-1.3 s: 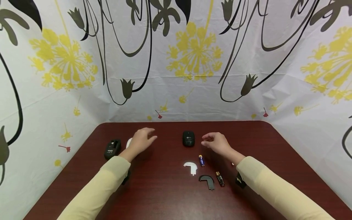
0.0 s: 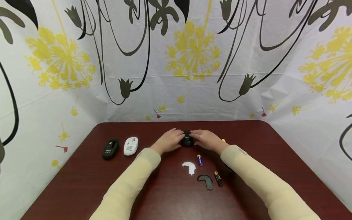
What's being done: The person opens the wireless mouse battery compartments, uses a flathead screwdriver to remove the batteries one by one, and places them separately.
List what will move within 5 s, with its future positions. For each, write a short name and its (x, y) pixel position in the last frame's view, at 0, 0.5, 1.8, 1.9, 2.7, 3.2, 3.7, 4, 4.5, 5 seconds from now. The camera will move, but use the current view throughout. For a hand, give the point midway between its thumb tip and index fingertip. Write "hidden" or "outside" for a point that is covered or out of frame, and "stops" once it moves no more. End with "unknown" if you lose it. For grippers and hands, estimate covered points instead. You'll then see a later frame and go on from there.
black wireless mouse: (187, 139) (187, 139) (186, 136) (186, 135) (185, 133) (185, 140) (184, 147) (184, 152) (183, 160) (181, 164)
black battery cover: hidden hidden hidden hidden hidden hidden (184, 139) (185, 143) (184, 150) (183, 154)
left hand: (186, 141) (187, 140) (186, 134) (186, 134) (185, 133) (185, 135) (183, 138) (182, 143) (182, 153) (182, 159)
right hand: (196, 140) (194, 140) (194, 134) (193, 133) (193, 132) (192, 135) (192, 140) (191, 144) (190, 152) (190, 156)

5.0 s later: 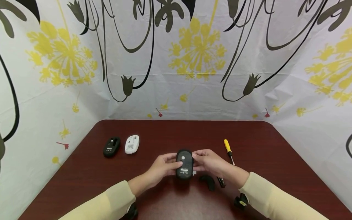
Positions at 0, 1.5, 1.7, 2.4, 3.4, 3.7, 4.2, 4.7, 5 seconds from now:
black wireless mouse: (184, 164) (183, 169) (183, 170) (183, 171) stops
black battery cover: (186, 154) (185, 158) (185, 159) (186, 160) (186, 155) (186, 153) (190, 145) (197, 137) (199, 136)
left hand: (185, 159) (184, 163) (185, 164) (185, 165) (185, 166) stops
right hand: (193, 156) (187, 159) (187, 160) (186, 162) (187, 156) (189, 154) (194, 147) (202, 138) (205, 136)

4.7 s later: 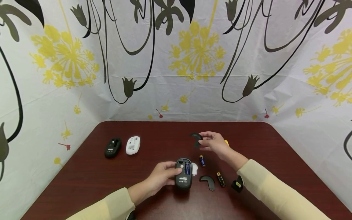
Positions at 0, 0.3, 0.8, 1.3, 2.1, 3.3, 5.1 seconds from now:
black battery cover: (197, 137) (199, 137) (199, 138) (198, 140) (198, 144) stops
right hand: (202, 138) (205, 137) (205, 137) (205, 138) (205, 142) (205, 144) (231, 135)

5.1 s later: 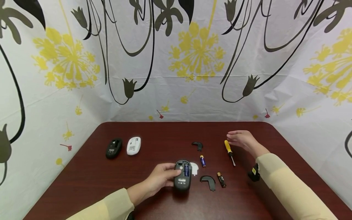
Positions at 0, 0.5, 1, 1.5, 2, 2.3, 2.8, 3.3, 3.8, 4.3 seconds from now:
yellow-handled flathead screwdriver: (230, 152) (230, 152) (230, 152) (229, 151) (229, 152) (229, 152) (228, 148) (223, 145) (214, 143) (206, 145)
right hand: (231, 134) (234, 140) (231, 143) (230, 143) (230, 144) (230, 143) (230, 137) (225, 134) (216, 132) (206, 133)

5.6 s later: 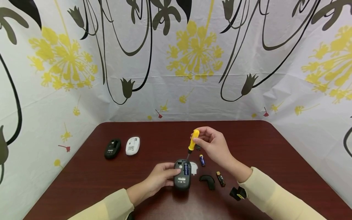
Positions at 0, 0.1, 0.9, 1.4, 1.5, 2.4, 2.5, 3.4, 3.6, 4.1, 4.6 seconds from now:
yellow-handled flathead screwdriver: (191, 148) (191, 148) (188, 156) (188, 153) (189, 153) (193, 148) (193, 149) (192, 151) stops
right hand: (196, 137) (196, 137) (191, 151) (191, 147) (192, 146) (197, 136) (198, 137) (197, 142) (197, 142) (196, 145) (196, 146)

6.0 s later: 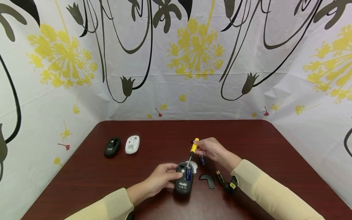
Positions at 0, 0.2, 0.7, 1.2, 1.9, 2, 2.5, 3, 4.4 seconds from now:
yellow-handled flathead screwdriver: (193, 152) (193, 150) (194, 145) (202, 137) (220, 131) (222, 131) (231, 136) (236, 142) (236, 149)
right hand: (198, 142) (199, 140) (200, 133) (208, 125) (226, 120) (228, 120) (235, 125) (238, 131) (237, 141)

